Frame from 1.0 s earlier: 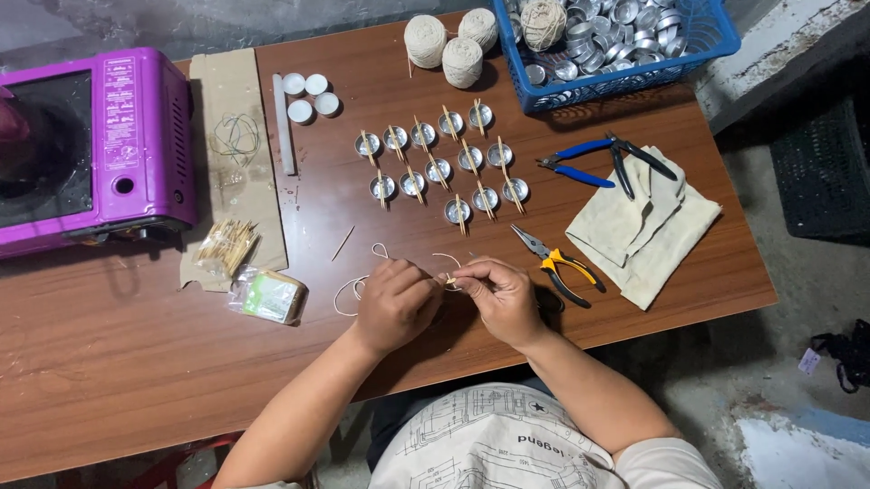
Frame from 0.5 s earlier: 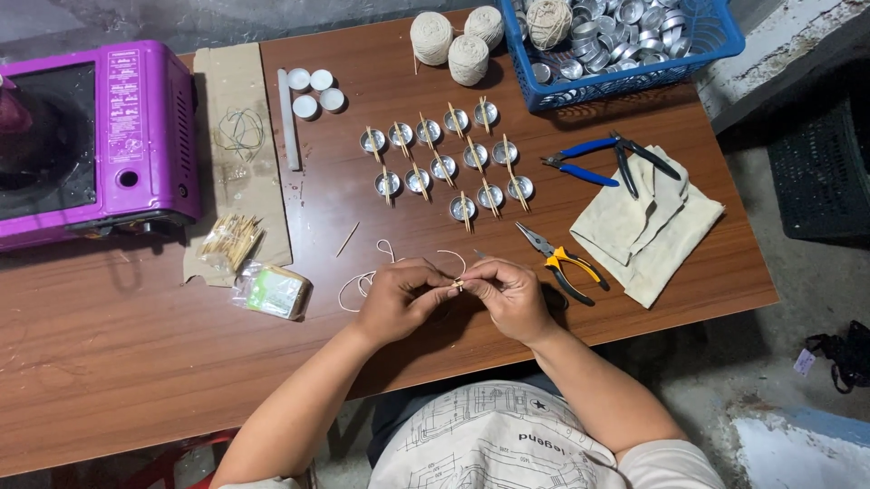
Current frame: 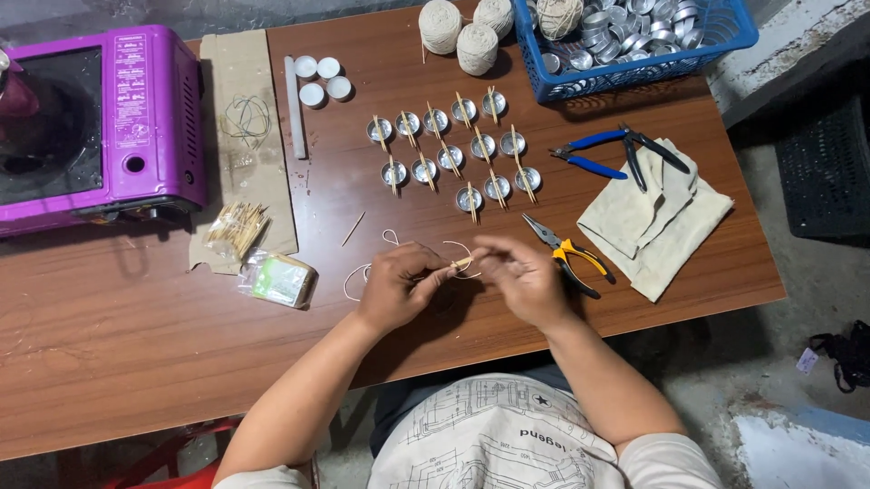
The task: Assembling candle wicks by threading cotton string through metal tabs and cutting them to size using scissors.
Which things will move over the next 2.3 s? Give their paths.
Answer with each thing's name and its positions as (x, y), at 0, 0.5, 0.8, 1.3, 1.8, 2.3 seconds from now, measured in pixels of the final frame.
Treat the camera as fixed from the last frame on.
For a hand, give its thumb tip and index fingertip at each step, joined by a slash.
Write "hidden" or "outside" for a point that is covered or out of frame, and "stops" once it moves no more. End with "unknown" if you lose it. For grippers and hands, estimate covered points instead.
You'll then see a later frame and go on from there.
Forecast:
small bundle of wooden toothpicks: (459, 264) (455, 256) (454, 256) (457, 260) (476, 294) (467, 279)
left hand: (452, 270)/(451, 271) (450, 265)/(447, 264) (450, 266)/(446, 264) (452, 267)/(450, 266) (468, 298)/(464, 298) (461, 286)/(460, 287)
right hand: (480, 263)/(472, 249) (486, 292)/(489, 288) (491, 298)/(479, 294) (490, 291)/(474, 278) (490, 271)/(480, 261) (477, 281)/(470, 275)

